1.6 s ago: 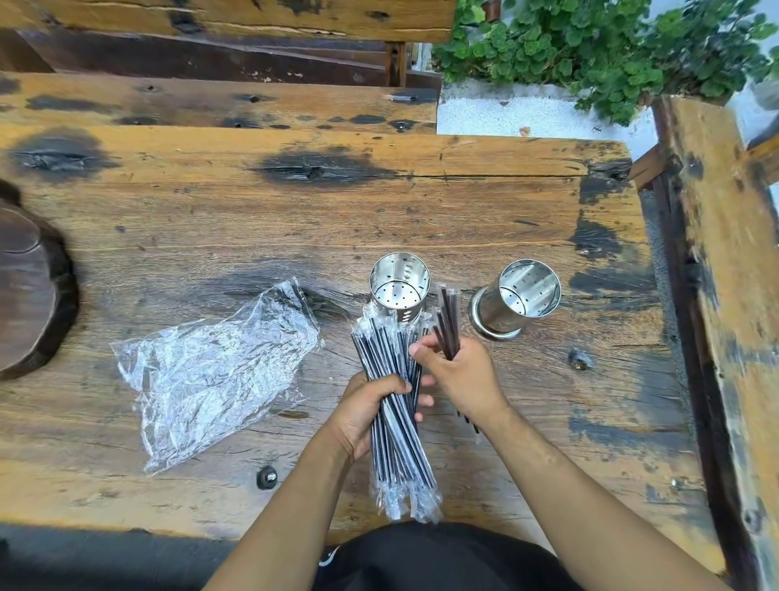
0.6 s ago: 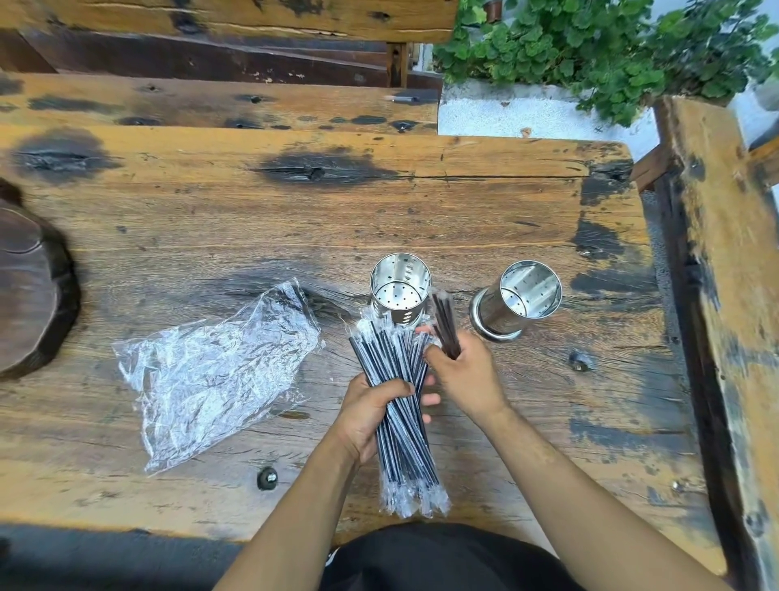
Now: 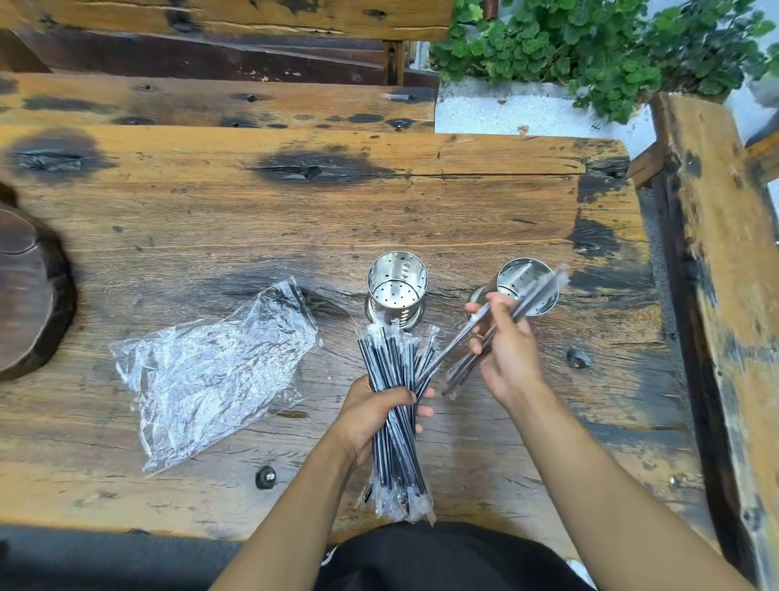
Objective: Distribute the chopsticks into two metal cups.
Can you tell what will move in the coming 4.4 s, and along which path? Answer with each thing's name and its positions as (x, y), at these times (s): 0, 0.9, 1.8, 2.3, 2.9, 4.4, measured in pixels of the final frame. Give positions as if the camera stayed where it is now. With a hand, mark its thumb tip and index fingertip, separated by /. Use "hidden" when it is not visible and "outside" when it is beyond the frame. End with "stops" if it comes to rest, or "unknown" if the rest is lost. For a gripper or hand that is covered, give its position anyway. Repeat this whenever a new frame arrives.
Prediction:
bundle of black wrapped chopsticks: (396, 417) (393, 414) (392, 415) (391, 420) (390, 422) (412, 409)
bundle of brown wrapped chopsticks: (502, 329) (467, 353) (453, 355) (479, 330) (473, 350) (446, 396)
left hand: (414, 401)/(416, 386) (413, 396)/(404, 382) (415, 400)/(404, 388) (411, 408)/(411, 395) (411, 407)/(407, 398) (418, 357)/(408, 359)
right hand: (497, 301)/(487, 296) (426, 329)/(428, 326) (418, 342)/(414, 334) (449, 313)/(447, 310) (437, 329)/(449, 330) (408, 390)/(405, 371)

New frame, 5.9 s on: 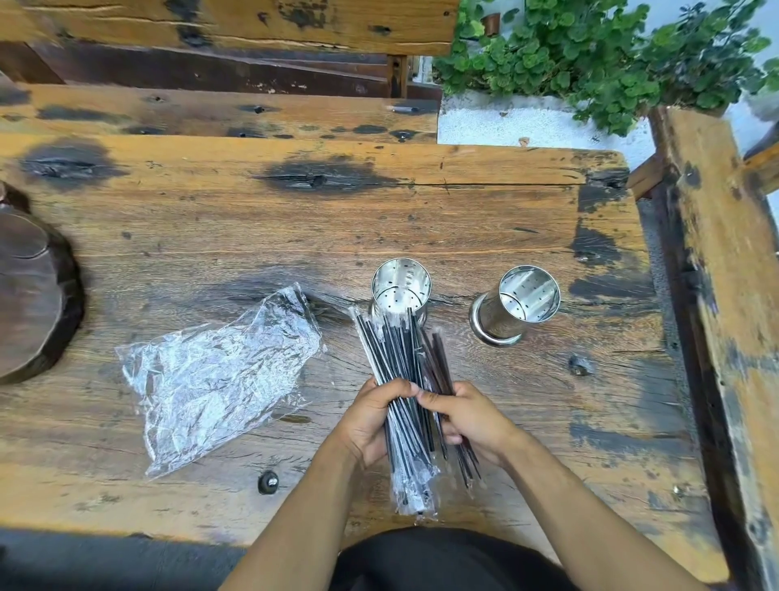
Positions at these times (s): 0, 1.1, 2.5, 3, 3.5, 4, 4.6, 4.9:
bundle of brown wrapped chopsticks: (449, 402) (450, 390) (453, 385) (449, 379) (448, 362) (479, 325) (447, 373) (448, 372)
left hand: (423, 395)/(409, 383) (423, 376)/(412, 369) (423, 381)/(417, 372) (431, 385)/(422, 365) (426, 392)/(427, 360) (439, 403)/(428, 378) (430, 394)/(423, 359) (428, 399)/(424, 359)
right hand: (410, 393)/(409, 394) (411, 387)/(416, 372) (426, 378)/(416, 376) (422, 371)/(410, 362) (414, 355)/(416, 353) (457, 305)/(457, 300) (402, 368)/(413, 366) (405, 367)/(412, 371)

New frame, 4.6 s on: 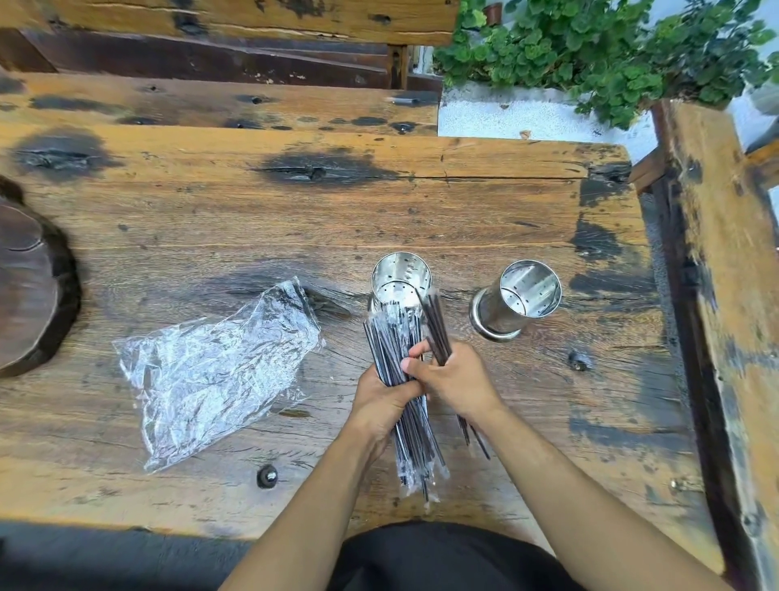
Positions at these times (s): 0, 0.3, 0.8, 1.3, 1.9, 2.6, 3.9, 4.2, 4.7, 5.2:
bundle of brown wrapped chopsticks: (448, 368) (448, 367) (476, 335) (444, 368) (457, 369) (462, 366) (454, 372) stops
left hand: (430, 389)/(423, 354) (428, 394)/(424, 354) (435, 389)/(425, 372) (427, 388)/(421, 351) (416, 373)/(417, 359) (427, 372)/(403, 351) (404, 375)/(419, 372) (405, 370)/(430, 369) (411, 367)/(427, 349) (425, 365)/(425, 355)
right hand: (402, 363)/(413, 361) (406, 362)/(413, 366) (463, 308)/(460, 309) (394, 365)/(409, 367) (419, 352)/(418, 357) (424, 350)/(423, 359) (415, 359)/(426, 357) (419, 352)/(431, 348) (424, 347)/(425, 355) (434, 350)/(432, 345)

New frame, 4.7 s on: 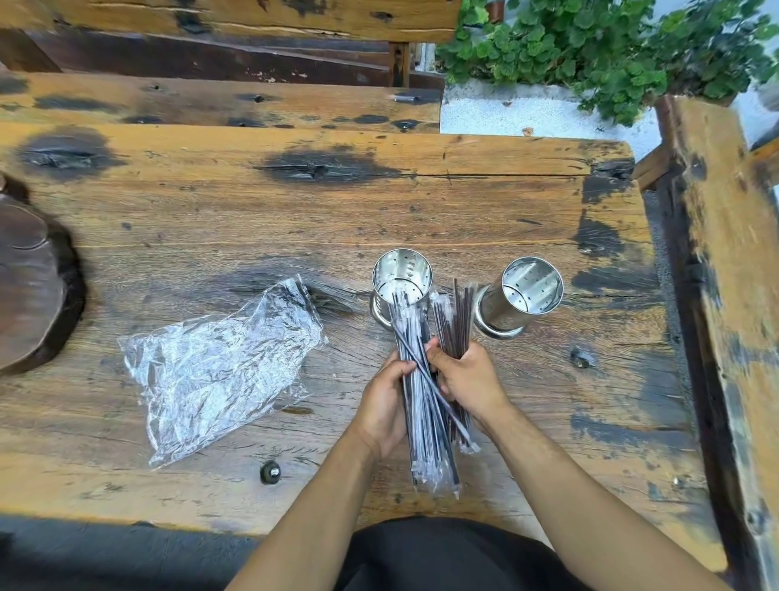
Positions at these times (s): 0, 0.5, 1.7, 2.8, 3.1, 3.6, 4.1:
bundle of black wrapped chopsticks: (421, 396) (422, 396) (407, 392) (405, 389) stops
bundle of brown wrapped chopsticks: (458, 363) (456, 366) (445, 372) (451, 376) (453, 368) (445, 379) (448, 381)
left hand: (413, 364)/(429, 345) (427, 362)/(427, 352) (421, 354)/(395, 354) (415, 369)/(398, 357) (412, 364)/(400, 362) (420, 363)/(403, 358) (417, 353)/(396, 351)
right hand: (426, 344)/(427, 352) (435, 346)/(434, 342) (402, 368)/(410, 358) (416, 370)/(419, 378) (439, 357)/(433, 365) (400, 385)/(421, 379) (405, 375)/(418, 380)

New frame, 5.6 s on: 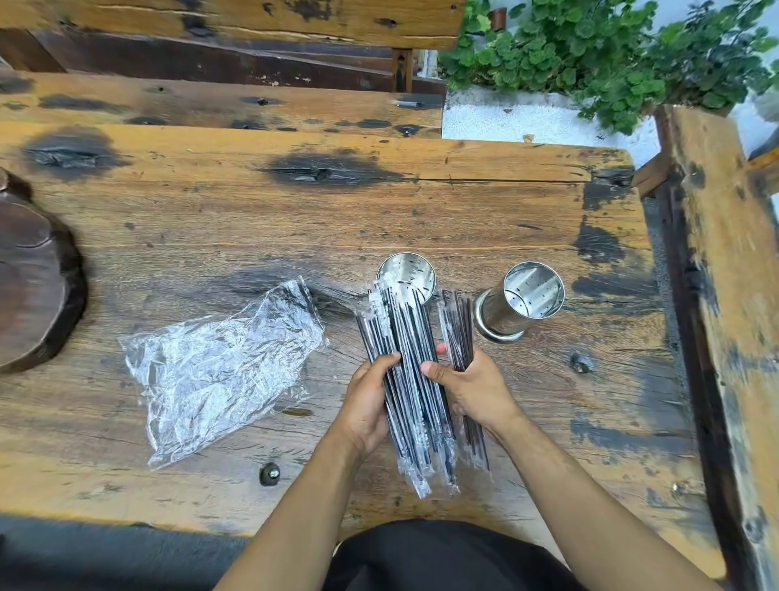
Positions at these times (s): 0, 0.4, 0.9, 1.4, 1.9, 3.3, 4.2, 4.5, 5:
left hand: (407, 353)/(406, 353) (419, 362)/(411, 358) (430, 365)/(422, 349) (415, 360)/(414, 359) (410, 371)/(427, 372) (427, 361)/(390, 331) (428, 377)/(434, 376) (423, 380)/(421, 374) (432, 382)/(430, 363)
right hand: (423, 364)/(438, 354) (425, 360)/(434, 368) (423, 349)/(429, 370) (423, 357)/(430, 378) (408, 369)/(422, 376) (429, 355)/(435, 361) (423, 372)/(434, 379) (418, 371)/(430, 384) (413, 359)/(428, 376)

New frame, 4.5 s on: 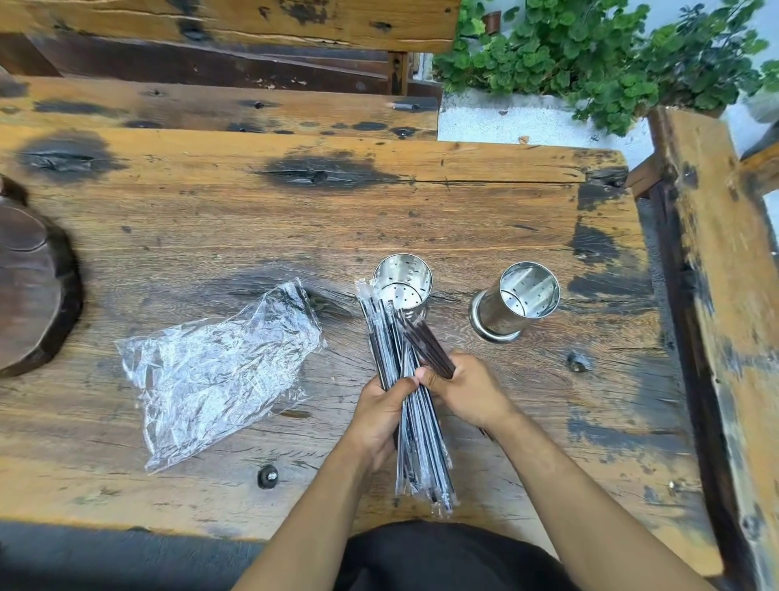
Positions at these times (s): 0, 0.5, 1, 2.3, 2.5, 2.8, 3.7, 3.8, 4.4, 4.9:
bundle of black wrapped chopsticks: (408, 396) (407, 391) (397, 384) (406, 386) (398, 384) (408, 390) (413, 401) stops
bundle of brown wrapped chopsticks: (449, 375) (456, 372) (459, 368) (456, 379) (470, 374) (449, 370) (471, 350) (490, 346) (451, 377) (457, 379)
left hand: (421, 380)/(418, 374) (429, 382)/(427, 363) (426, 375)/(413, 363) (426, 379)/(414, 369) (424, 377)/(407, 367) (425, 382)/(423, 344) (427, 409)/(428, 380) (427, 411)/(424, 380) (432, 393)/(413, 365) (426, 406)/(416, 376)
right hand: (416, 371)/(428, 384) (410, 359)/(425, 376) (425, 356)/(436, 367) (432, 355)/(432, 373) (445, 348)/(449, 352) (399, 356)/(415, 360) (463, 323)/(456, 317) (478, 323)/(475, 320) (409, 368)/(421, 372) (416, 369)/(426, 364)

